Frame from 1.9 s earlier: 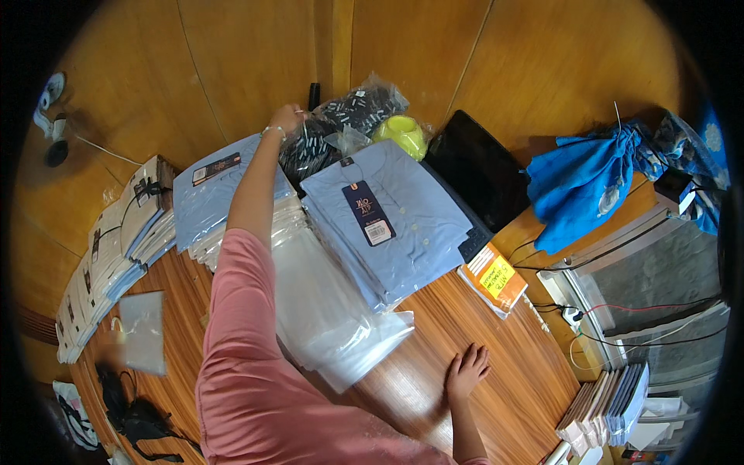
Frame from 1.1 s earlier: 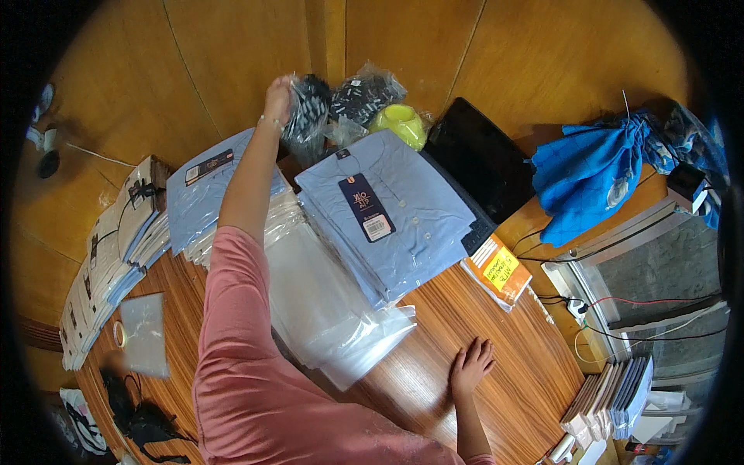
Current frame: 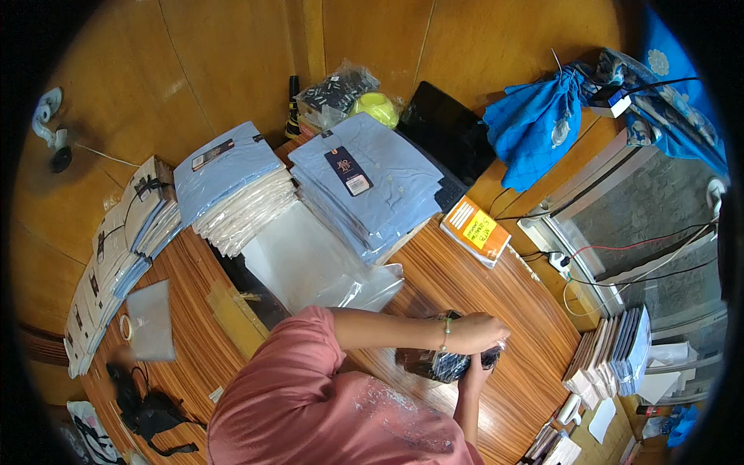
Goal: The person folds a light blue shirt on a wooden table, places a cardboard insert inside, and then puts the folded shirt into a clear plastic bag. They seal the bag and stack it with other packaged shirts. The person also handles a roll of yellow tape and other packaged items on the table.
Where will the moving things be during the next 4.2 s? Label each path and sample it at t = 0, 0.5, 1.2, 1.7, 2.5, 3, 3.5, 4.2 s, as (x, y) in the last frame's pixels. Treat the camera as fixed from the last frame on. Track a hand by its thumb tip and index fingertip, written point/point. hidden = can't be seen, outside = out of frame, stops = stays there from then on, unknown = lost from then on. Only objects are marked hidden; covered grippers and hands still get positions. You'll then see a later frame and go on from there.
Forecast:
clear bag of black hang tags: (448, 355) (448, 320) stops
clear bag of black tag strings: (339, 88) (339, 88) (355, 87) (330, 89) (294, 121) (311, 129) (311, 131) (320, 126)
left hand: (498, 341)/(495, 336) (373, 68)/(363, 56) (338, 91)/(328, 84) (307, 81)/(303, 78) (278, 104)/(276, 101) (301, 145)/(302, 134) (314, 150)/(316, 137) (326, 136)/(326, 131)
right hand: (473, 346)/(487, 336) (485, 313)/(483, 308) (514, 323)/(512, 320) (510, 321)/(510, 318) stops

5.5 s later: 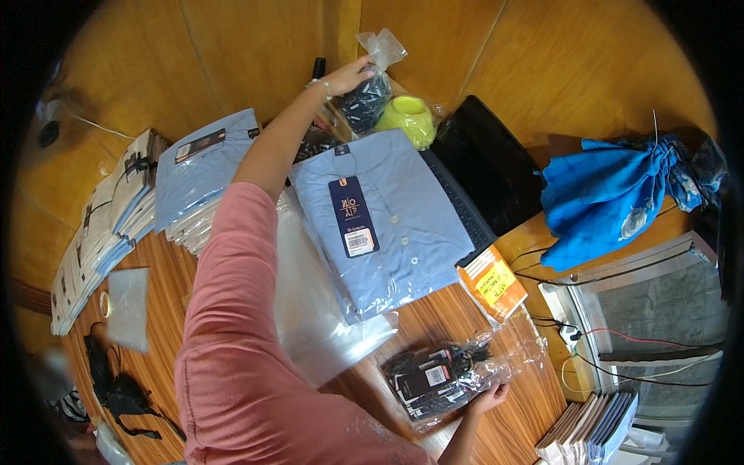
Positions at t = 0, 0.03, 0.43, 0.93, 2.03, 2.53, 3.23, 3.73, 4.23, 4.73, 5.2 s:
knotted bag of dark tag fasteners: (364, 98) (365, 97) (356, 91) (356, 91) (318, 112) (311, 139) (317, 136) (310, 132) hidden hidden hidden
yellow bowl in plastic wrap: (407, 120) (407, 120) (407, 120) (407, 120) (407, 120) (407, 120) (407, 120) (420, 124) (393, 117) (410, 124) (413, 68)
left hand: (369, 70)/(371, 63) (367, 67)/(369, 60) (308, 149)/(305, 136) (313, 154)/(312, 139) (331, 115)/(326, 86) (311, 151)/(319, 135) (317, 133)/(305, 123) (417, 148)/(417, 102) (395, 97)/(378, 101) (399, 106)/(388, 111) (392, 49)/(388, 50)

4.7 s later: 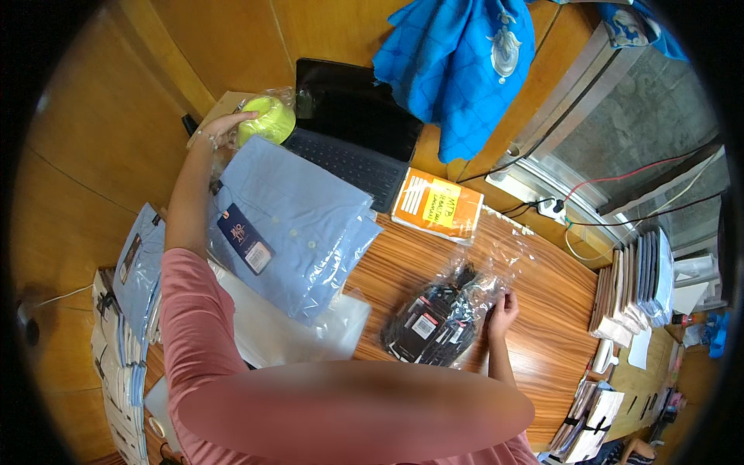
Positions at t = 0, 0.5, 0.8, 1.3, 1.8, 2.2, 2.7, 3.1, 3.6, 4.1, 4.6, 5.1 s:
clear bag of black hang tags: (434, 322) (434, 322) (434, 322) (434, 322) (434, 322) (434, 322) (439, 323) (450, 393) (461, 425) (460, 397) (509, 361) (464, 191)
yellow bowl in plastic wrap: (266, 122) (227, 81) (361, 121) (438, 202) (414, 189) (431, 196) (438, 213) (438, 213) (438, 213) (437, 209) (420, 191) (406, 316)
left hand: (253, 113)/(252, 122) (206, 79)/(210, 79) (324, 112)/(314, 80) (444, 200)/(414, 182) (415, 183)/(378, 191) (404, 182)/(414, 185) (451, 281)/(433, 266) (460, 356)/(459, 328) (479, 408)/(488, 385) (467, 243)/(449, 205) (430, 204)/(421, 195) (376, 324)/(380, 314)
right hand: (500, 292)/(499, 289) (496, 290)/(495, 286) (496, 286)/(493, 285) (486, 281)/(483, 280) (487, 286)/(485, 287) (487, 285)/(484, 285) (490, 277)/(482, 279) (484, 337)/(483, 326) (488, 420)/(503, 374) (478, 387)/(483, 374) (528, 352)/(539, 337) (498, 154)/(503, 141)

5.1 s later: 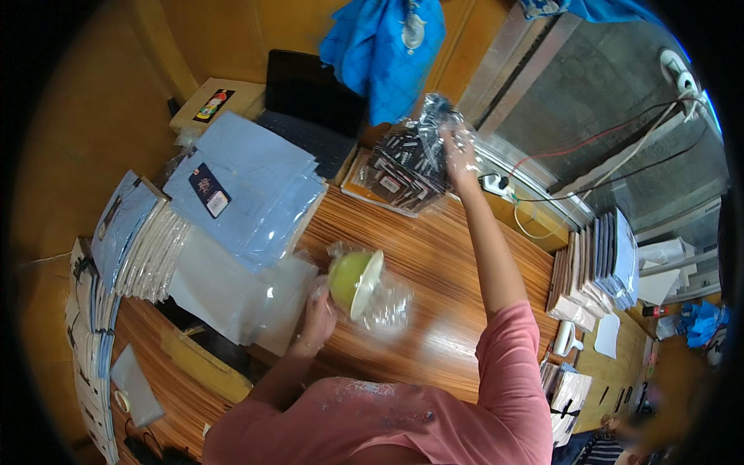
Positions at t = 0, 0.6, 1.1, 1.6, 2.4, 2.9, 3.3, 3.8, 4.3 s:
clear bag of black hang tags: (409, 163) (385, 163) stops
yellow bowl in plastic wrap: (356, 282) (394, 288) (406, 335) (413, 378) (400, 381) (413, 369) (391, 369) (352, 371) (246, 359)
left hand: (326, 286)/(330, 278) (378, 311)/(375, 294) (379, 329)/(395, 317) (417, 378)/(424, 373) (404, 383)/(407, 377) (407, 400)/(415, 381) (373, 373)/(382, 369) (318, 378)/(336, 362) (228, 375)/(235, 348)
right hand: (440, 130)/(450, 122) (435, 275)/(419, 264) (445, 326)/(422, 314) (446, 369)/(420, 356) (430, 363)/(392, 361) (419, 347)/(403, 353) (402, 356)/(380, 354) (375, 369)/(361, 354) (253, 363)/(254, 337)

